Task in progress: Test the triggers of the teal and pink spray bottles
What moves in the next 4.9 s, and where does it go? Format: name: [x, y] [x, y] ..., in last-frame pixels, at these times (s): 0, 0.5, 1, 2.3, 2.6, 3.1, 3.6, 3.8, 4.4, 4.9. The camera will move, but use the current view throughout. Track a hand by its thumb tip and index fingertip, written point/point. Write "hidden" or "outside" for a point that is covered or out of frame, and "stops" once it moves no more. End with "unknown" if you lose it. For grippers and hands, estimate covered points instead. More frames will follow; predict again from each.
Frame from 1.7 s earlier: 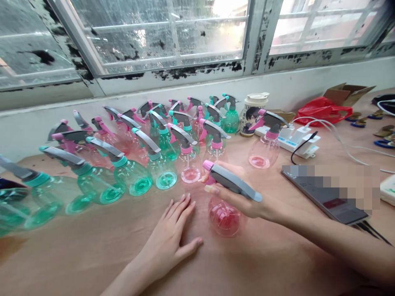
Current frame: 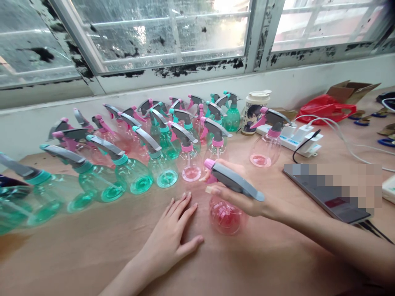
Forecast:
deep pink spray bottle: [228, 202] [227, 202] [228, 202] [229, 202] [231, 192] [229, 204] [228, 207] [229, 207] [247, 189] [243, 148]
left hand: [201, 237]/[198, 205] [200, 237]/[199, 205] [200, 237]/[198, 206] [200, 237]/[198, 206] [201, 237]/[198, 206] [201, 237]/[199, 206] [202, 238]/[199, 206] [202, 237]/[198, 206] [200, 232]/[198, 205] [195, 230]/[197, 203]
right hand: [208, 186]/[212, 186] [207, 190]/[206, 180] [209, 187]/[208, 182] [210, 188]/[203, 179] [218, 162]/[213, 164] [212, 181]/[222, 190] [210, 209]/[199, 177] [210, 209]/[200, 174] [243, 195]/[243, 177] [236, 147]/[244, 135]

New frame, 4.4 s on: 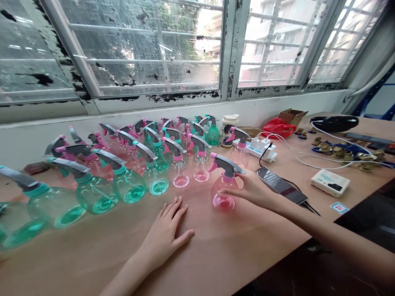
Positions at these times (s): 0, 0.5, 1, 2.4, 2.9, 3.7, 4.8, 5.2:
deep pink spray bottle: [225, 186] [223, 157] stops
light pink spray bottle: [239, 150] [239, 150] [239, 150] [245, 177] [206, 201] [198, 202] stops
left hand: [192, 230]/[189, 208] [187, 230]/[188, 205] [187, 231]/[189, 203] [188, 226]/[189, 203] [192, 232]/[188, 208] [189, 228]/[185, 209] [184, 227]/[181, 209] [185, 227]/[181, 209]
right hand: [222, 190]/[222, 177] [218, 157]/[223, 148] [217, 155]/[222, 146] [240, 168]/[242, 165] [200, 205]/[200, 185] [195, 195]/[181, 191] [182, 194]/[183, 194] [183, 195]/[179, 193]

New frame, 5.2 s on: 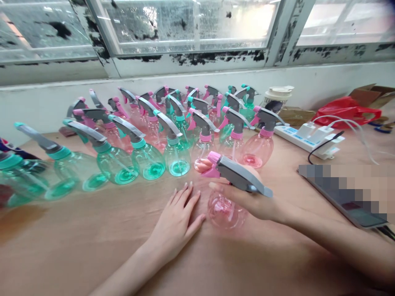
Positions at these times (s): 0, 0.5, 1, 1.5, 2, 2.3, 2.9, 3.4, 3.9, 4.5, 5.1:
right hand: [213, 186]/[207, 182] [212, 186]/[212, 184] [214, 185]/[203, 167] [215, 183]/[219, 187] [214, 185]/[216, 185] [213, 184]/[221, 185] [213, 185]/[218, 188] [214, 184]/[205, 177] [214, 184]/[219, 183] [215, 183]/[219, 187] [217, 184]/[210, 174]

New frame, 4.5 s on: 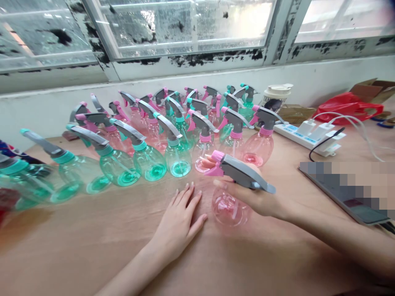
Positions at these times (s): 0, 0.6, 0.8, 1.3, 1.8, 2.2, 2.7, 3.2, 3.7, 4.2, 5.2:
light pink spray bottle: [232, 196] [232, 196] [232, 196] [233, 196] [232, 195] [231, 194] [248, 194] [299, 152] [285, 136] stops
left hand: [205, 215]/[202, 194] [205, 215]/[202, 193] [205, 215]/[202, 193] [205, 214]/[202, 194] [205, 215]/[202, 193] [204, 215]/[202, 194] [203, 212]/[201, 192] [198, 209]/[200, 189] [193, 210]/[198, 187] stops
right hand: [215, 182]/[220, 187] [218, 184]/[210, 174] [217, 184]/[211, 175] [214, 183]/[218, 181] [218, 185]/[209, 170] [214, 186]/[223, 167] [252, 206]/[247, 186] [308, 146]/[301, 143] [289, 130]/[286, 127] [306, 137]/[304, 127] [342, 198]/[336, 186]

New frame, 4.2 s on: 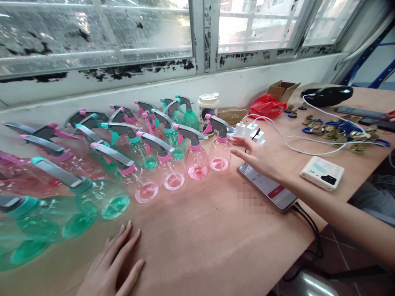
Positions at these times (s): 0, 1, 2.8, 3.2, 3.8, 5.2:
teal spray bottle: hidden hidden outside hidden outside [119, 283]
left hand: [136, 262]/[137, 232] [137, 259]/[140, 230] outside unknown
right hand: [231, 150]/[231, 139] [265, 202]/[262, 189] unknown

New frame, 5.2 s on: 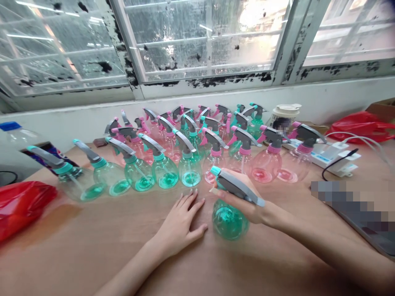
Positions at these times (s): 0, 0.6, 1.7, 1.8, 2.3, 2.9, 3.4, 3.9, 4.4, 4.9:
right hand: [214, 192]/[223, 195] [217, 193]/[210, 183] [223, 198]/[220, 194] [222, 197]/[221, 195] [221, 197]/[211, 186] [220, 196]/[211, 186] [217, 197]/[222, 196] [217, 195]/[212, 185] [218, 196]/[213, 185] [216, 196]/[215, 190]

